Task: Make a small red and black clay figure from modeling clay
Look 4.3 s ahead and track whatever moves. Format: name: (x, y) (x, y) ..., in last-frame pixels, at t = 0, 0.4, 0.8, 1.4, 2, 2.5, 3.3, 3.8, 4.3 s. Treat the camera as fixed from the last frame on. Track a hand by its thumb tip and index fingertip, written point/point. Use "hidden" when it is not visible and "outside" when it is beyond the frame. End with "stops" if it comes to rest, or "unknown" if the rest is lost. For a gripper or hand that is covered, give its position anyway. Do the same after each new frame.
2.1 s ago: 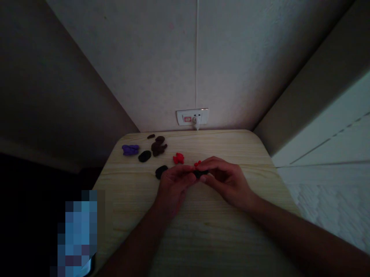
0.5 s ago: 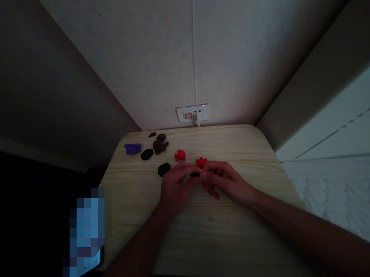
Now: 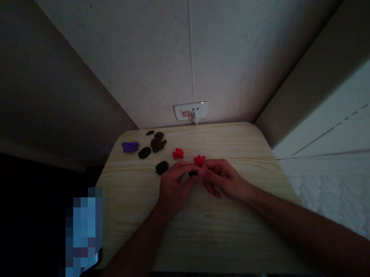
left hand: (202, 176)/(203, 171) (202, 175)/(202, 170) (198, 173)/(200, 164) (199, 172)/(202, 165) (201, 171)/(204, 164) (202, 175)/(199, 168) (202, 177)/(197, 173) (200, 170)/(200, 163) (199, 170)/(201, 161)
right hand: (198, 171)/(205, 181) (199, 170)/(203, 181) (200, 169)/(203, 180) (201, 167)/(203, 181) (199, 167)/(202, 183) (200, 164)/(204, 179) (199, 165)/(204, 178) stops

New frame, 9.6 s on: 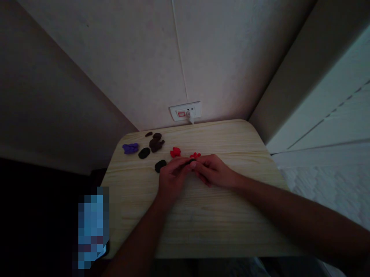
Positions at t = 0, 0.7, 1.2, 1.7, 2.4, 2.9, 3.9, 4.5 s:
left hand: (193, 165)/(194, 160) (198, 171)/(196, 165) (193, 169)/(191, 161) (198, 171)/(197, 164) (195, 169)/(192, 160) (197, 171)/(196, 162) (191, 167)/(196, 159) (197, 171)/(192, 165)

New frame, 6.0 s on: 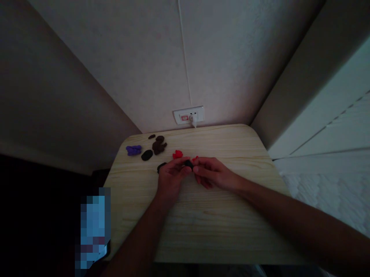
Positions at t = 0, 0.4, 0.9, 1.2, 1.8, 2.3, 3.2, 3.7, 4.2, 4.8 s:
left hand: (192, 168)/(188, 159) (194, 169)/(194, 162) (196, 172)/(191, 160) (194, 168)/(193, 161) (194, 171)/(187, 167) (192, 169)/(188, 165) (193, 169)/(190, 164) (193, 168)/(189, 162) (194, 171)/(191, 166) (191, 170)/(189, 165)
right hand: (192, 169)/(194, 172) (192, 168)/(198, 173) (192, 170)/(200, 174) (194, 166)/(199, 171) (193, 168)/(195, 167) (193, 171)/(194, 165) (194, 170)/(195, 166) (194, 167)/(193, 163) (195, 170)/(195, 167) (193, 171)/(193, 168)

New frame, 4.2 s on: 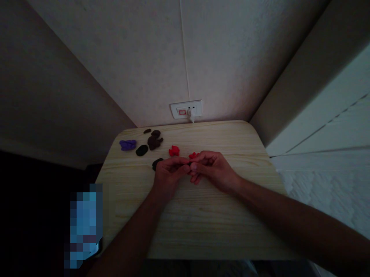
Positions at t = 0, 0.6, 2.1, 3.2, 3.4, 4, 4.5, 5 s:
black clay piece: (190, 164) (187, 166) (190, 163) (175, 151) (176, 151) (186, 159) stops
red clay flower: (193, 155) (193, 155) hidden (195, 159) (195, 159) (198, 153) (201, 152) (202, 150)
left hand: (190, 168)/(187, 163) (188, 167)/(185, 162) (188, 162)/(184, 159) (178, 152)/(177, 152) (179, 153)/(178, 152) (191, 161)/(191, 156) stops
right hand: (192, 167)/(191, 164) (189, 168)/(189, 165) (188, 170)/(185, 162) (196, 159)/(195, 145) (194, 160)/(195, 146) (198, 152)/(200, 149) stops

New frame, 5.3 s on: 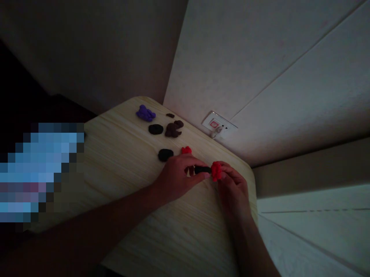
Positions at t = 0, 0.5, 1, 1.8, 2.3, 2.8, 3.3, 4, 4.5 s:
red clay flower: (216, 171) (212, 171) (208, 173) (213, 168) (215, 167) (214, 167) (208, 169) (210, 169) (212, 168)
left hand: (209, 174)/(212, 169) (207, 174)/(210, 169) (203, 174)/(208, 170) (204, 170)/(207, 162) (202, 169)/(209, 162) (205, 175)/(204, 170) (203, 178)/(203, 173) (201, 179)/(201, 176) (203, 180)/(200, 174)
right hand: (219, 172)/(217, 171) (215, 174)/(215, 170) (212, 176)/(213, 172) (217, 171)/(217, 167) (219, 169)/(218, 166) (217, 168)/(216, 167) (212, 171)/(211, 169) (212, 171)/(213, 169) (216, 171)/(217, 169)

